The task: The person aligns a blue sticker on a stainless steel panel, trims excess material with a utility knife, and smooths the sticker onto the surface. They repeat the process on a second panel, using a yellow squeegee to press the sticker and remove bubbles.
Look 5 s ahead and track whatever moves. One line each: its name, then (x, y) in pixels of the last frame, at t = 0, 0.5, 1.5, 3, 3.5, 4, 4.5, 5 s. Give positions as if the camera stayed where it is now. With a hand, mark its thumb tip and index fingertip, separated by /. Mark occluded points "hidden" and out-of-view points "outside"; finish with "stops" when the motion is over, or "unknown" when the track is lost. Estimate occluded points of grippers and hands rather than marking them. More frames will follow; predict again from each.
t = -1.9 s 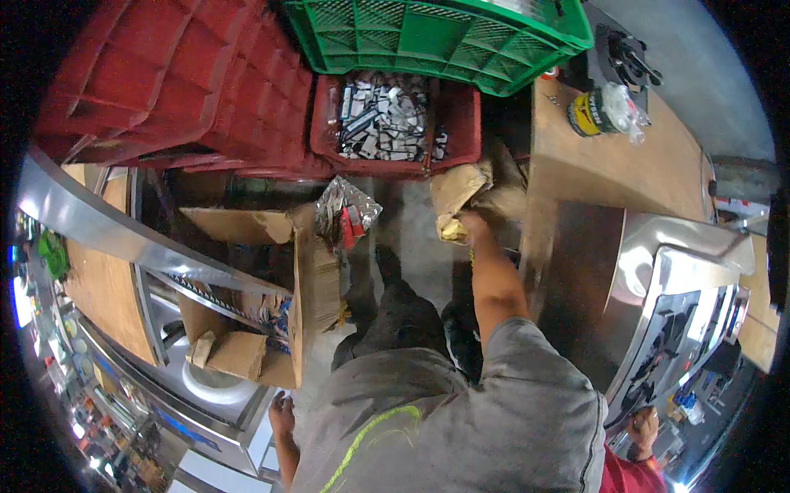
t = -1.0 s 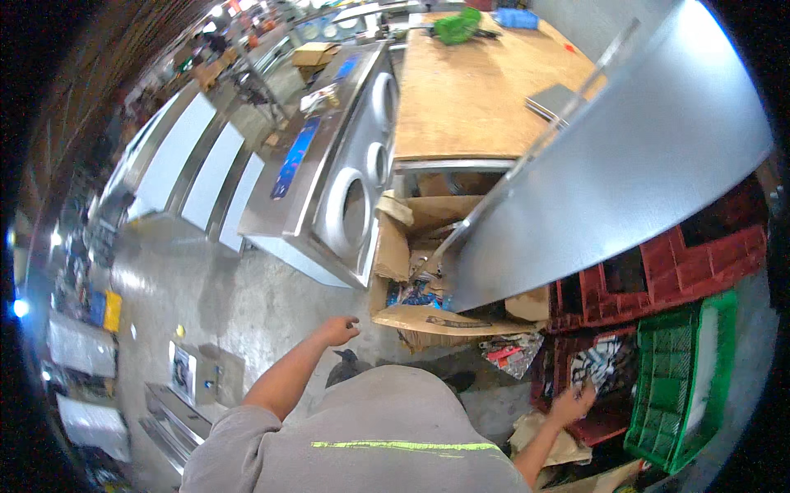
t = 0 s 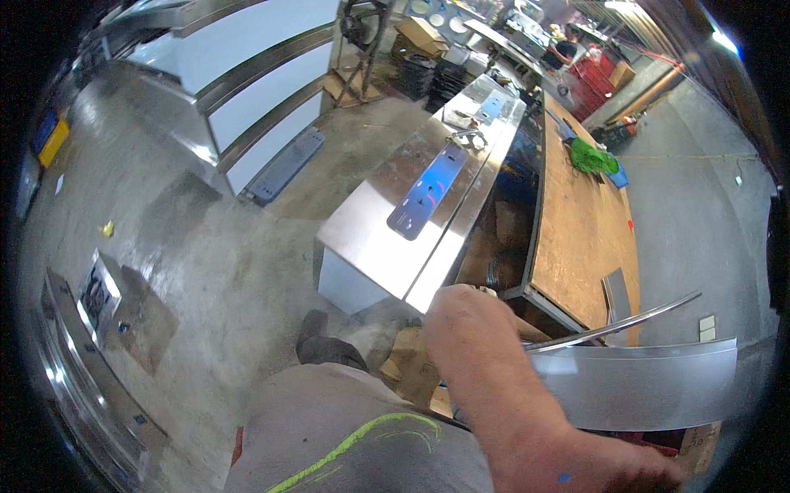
left hand: (255, 420)/(253, 420) (192, 247)/(193, 247) (299, 147)/(299, 148) (433, 167)/(455, 175) stops
right hand: outside (349, 146)/(381, 53) (390, 20)/(417, 9) (389, 235)/(397, 256) stops

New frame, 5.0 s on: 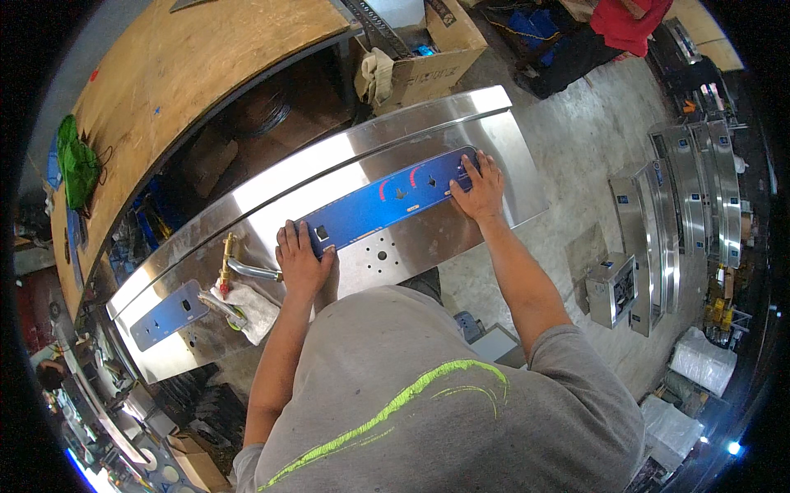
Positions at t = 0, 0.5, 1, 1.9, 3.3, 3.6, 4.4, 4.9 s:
long blue sticker with red dial marks: (380, 202) (381, 202) (397, 192) (489, 136) (416, 160) (413, 166) stops
left hand: (329, 249)/(301, 224) (328, 250)/(300, 224) (409, 214)/(412, 188) (403, 210)/(408, 187) (417, 184)/(419, 189) stops
right hand: (454, 184)/(464, 156) (453, 182)/(464, 156) (451, 184)/(464, 158) (461, 167)/(468, 157) (426, 185)/(429, 185) stops

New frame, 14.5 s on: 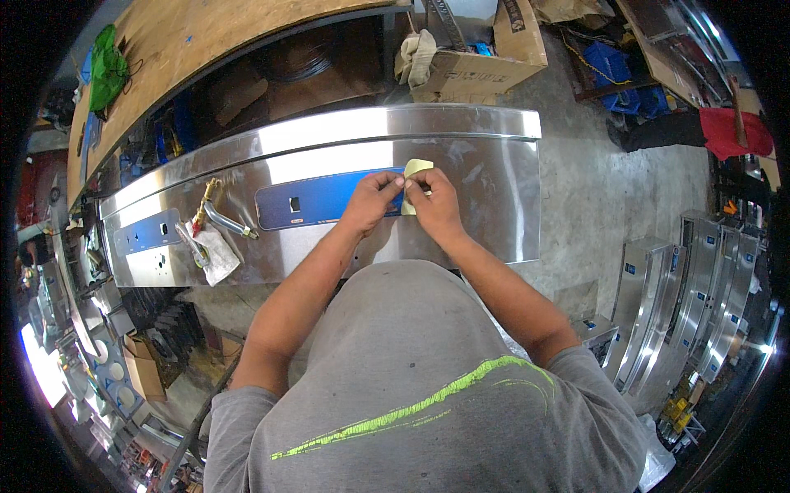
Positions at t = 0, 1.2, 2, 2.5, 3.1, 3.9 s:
left hand: (402, 179)/(406, 185) (399, 184)/(401, 190) (402, 185)/(406, 190) (407, 186)/(410, 187) (405, 188)/(406, 189) (385, 193)/(388, 194)
right hand: (409, 183)/(411, 181) (408, 189)/(402, 176) (410, 189)/(404, 179) (413, 188)/(417, 182) (409, 203)/(415, 181) (385, 214)/(393, 194)

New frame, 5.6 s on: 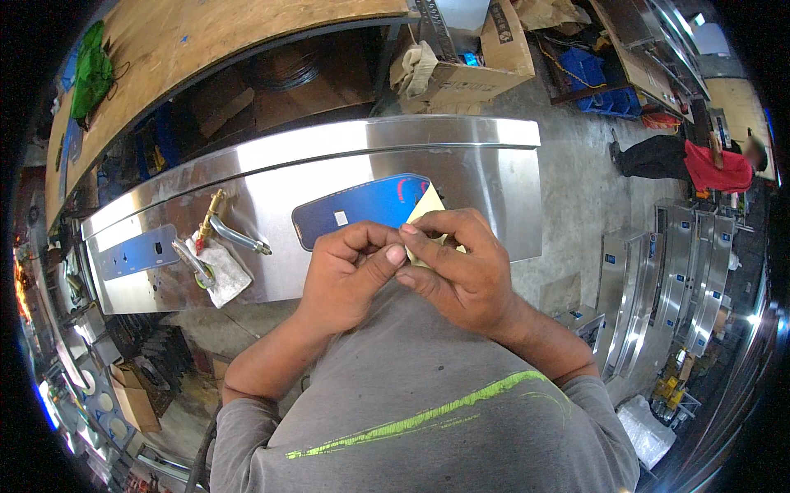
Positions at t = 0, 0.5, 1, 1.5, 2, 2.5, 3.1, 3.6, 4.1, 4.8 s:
long blue sticker with red dial marks: (375, 207) (373, 203) (363, 208) (362, 213) (365, 199) (360, 195) (361, 207) (387, 202) stops
left hand: (398, 249)/(406, 247) (403, 236)/(405, 242) (417, 233)/(417, 241) (425, 243)/(414, 226) (410, 231)/(407, 208) (404, 216)/(400, 197) (428, 194)/(421, 178) (408, 205)/(402, 179) (401, 218)/(398, 187) unknown
right hand: (400, 284)/(401, 235) (400, 267)/(404, 223) (432, 236)/(425, 222) (429, 225)/(424, 226) (420, 219)/(420, 214) (426, 222)/(424, 217) (443, 237)/(441, 202) (490, 201)/(486, 196) (479, 205)/(479, 200) (476, 209)/(475, 207)

